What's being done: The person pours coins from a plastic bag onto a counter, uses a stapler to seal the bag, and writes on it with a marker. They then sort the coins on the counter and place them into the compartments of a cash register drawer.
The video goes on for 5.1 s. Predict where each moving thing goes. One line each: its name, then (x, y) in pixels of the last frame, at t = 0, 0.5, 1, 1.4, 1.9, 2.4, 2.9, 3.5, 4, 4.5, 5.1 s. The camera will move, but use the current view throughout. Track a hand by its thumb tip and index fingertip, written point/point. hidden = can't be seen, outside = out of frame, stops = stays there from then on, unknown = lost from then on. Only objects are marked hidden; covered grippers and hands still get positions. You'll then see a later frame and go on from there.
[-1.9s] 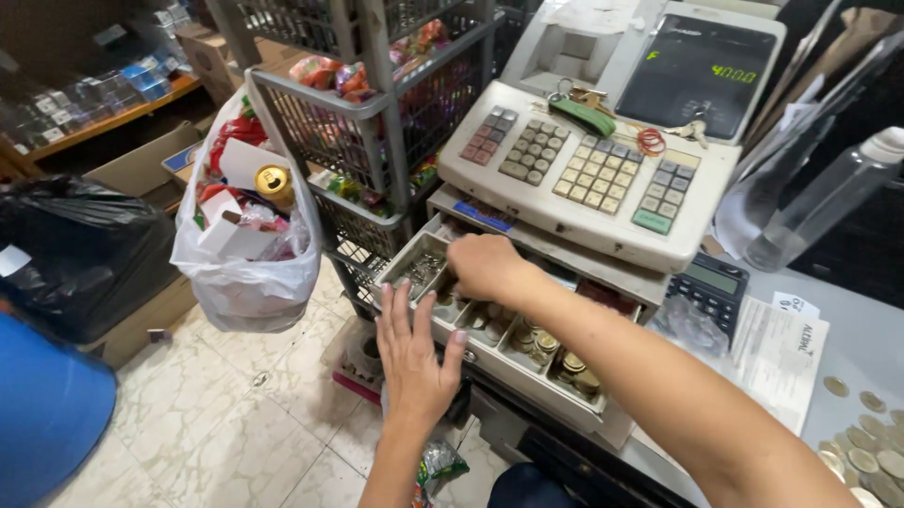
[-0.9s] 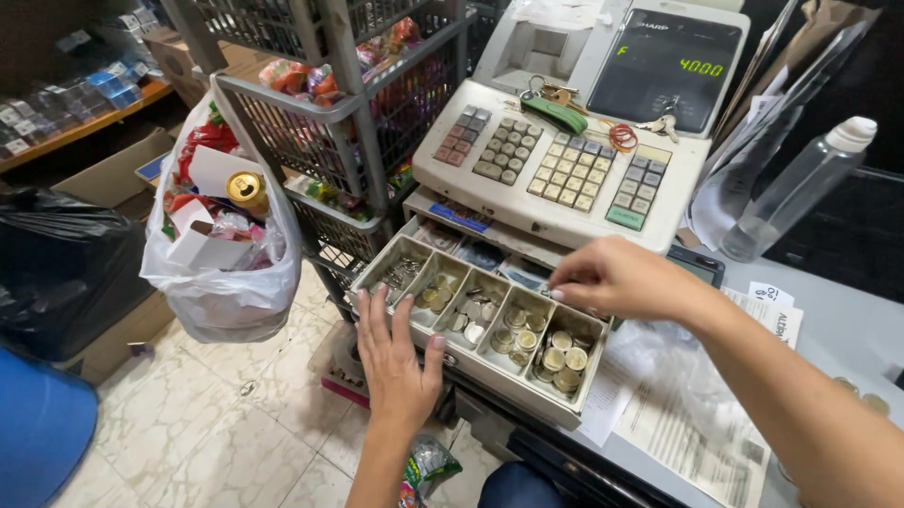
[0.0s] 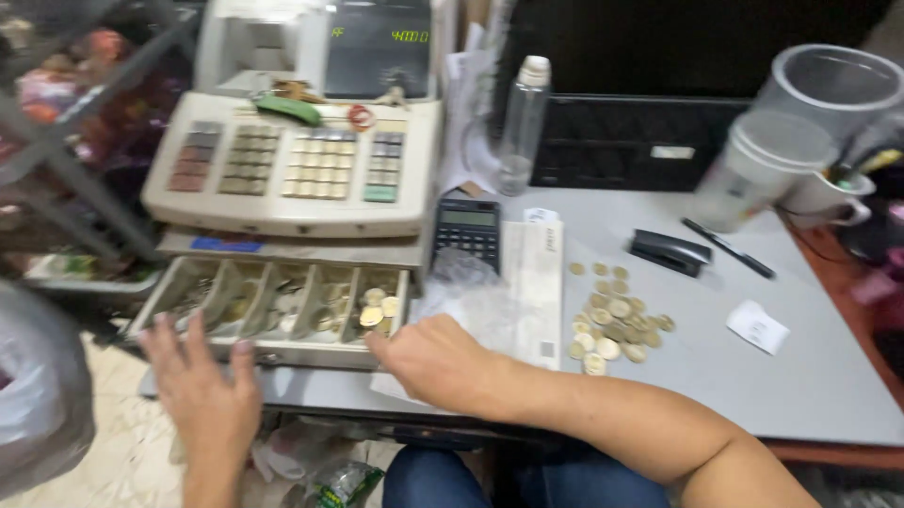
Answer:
empty clear plastic bag: (470, 292) (470, 292) (470, 292) (470, 292) (470, 292) (470, 292) (470, 292) (470, 292) (483, 417) (475, 321) (477, 314)
handful of gold coins: (593, 353) (593, 353) (593, 353) (593, 353) (588, 404) (586, 478) (572, 490) hidden hidden hidden hidden
handful of gold coins: hidden hidden hidden (671, 333) (671, 333) (671, 333) (671, 333) (671, 333) (671, 333) (666, 353) (592, 494)
small white paper note: (759, 326) (759, 326) (759, 326) (759, 326) (759, 326) (759, 326) (759, 326) (759, 326) (759, 326) (759, 326) (778, 457)
left hand: (242, 347)/(193, 317) (553, 491)/outside (518, 434)/(518, 435) (553, 435)/(574, 451) (586, 446)/(613, 443) (568, 439)/(600, 453) (574, 446)/(592, 457) (335, 256)/(348, 264) (468, 417)/(458, 386) (515, 359)/(488, 330) (596, 456)/(613, 479)
right hand: (398, 366)/(390, 353) (608, 425)/(604, 363) (619, 391)/(611, 357) (613, 427)/(622, 364) (619, 490)/(592, 431) (600, 491)/(575, 419) unknown

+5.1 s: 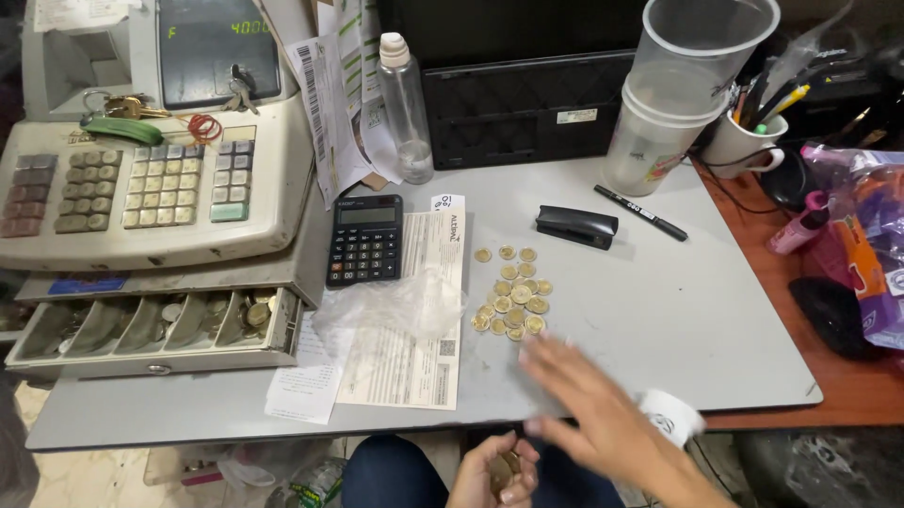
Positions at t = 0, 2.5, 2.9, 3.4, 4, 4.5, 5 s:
clear rectangular plastic tub: (200, 443) (200, 443) (200, 443) (200, 443) (217, 444) (227, 480) (214, 495)
left hand: (515, 433)/(530, 453) outside (224, 506)/(231, 504) (243, 447)/(230, 454) (251, 472)/(254, 479) outside outside
right hand: (525, 422)/(514, 352) (438, 463)/(405, 456) outside outside outside/(308, 494) outside outside

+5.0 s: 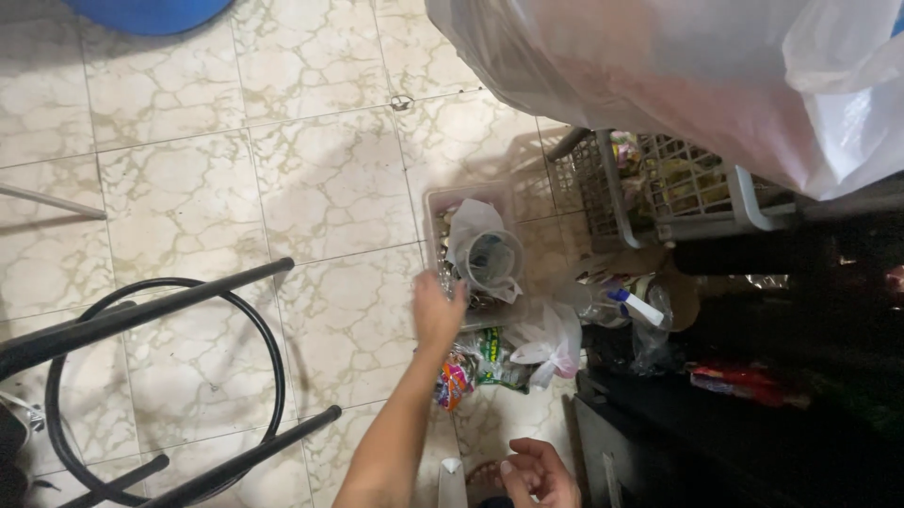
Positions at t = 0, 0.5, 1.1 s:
clear round plastic cup: (492, 261) (477, 299) outside
left hand: (463, 279)/(436, 274) (451, 311)/(438, 277) outside
right hand: (505, 464)/(512, 447) (517, 457)/(524, 438) outside

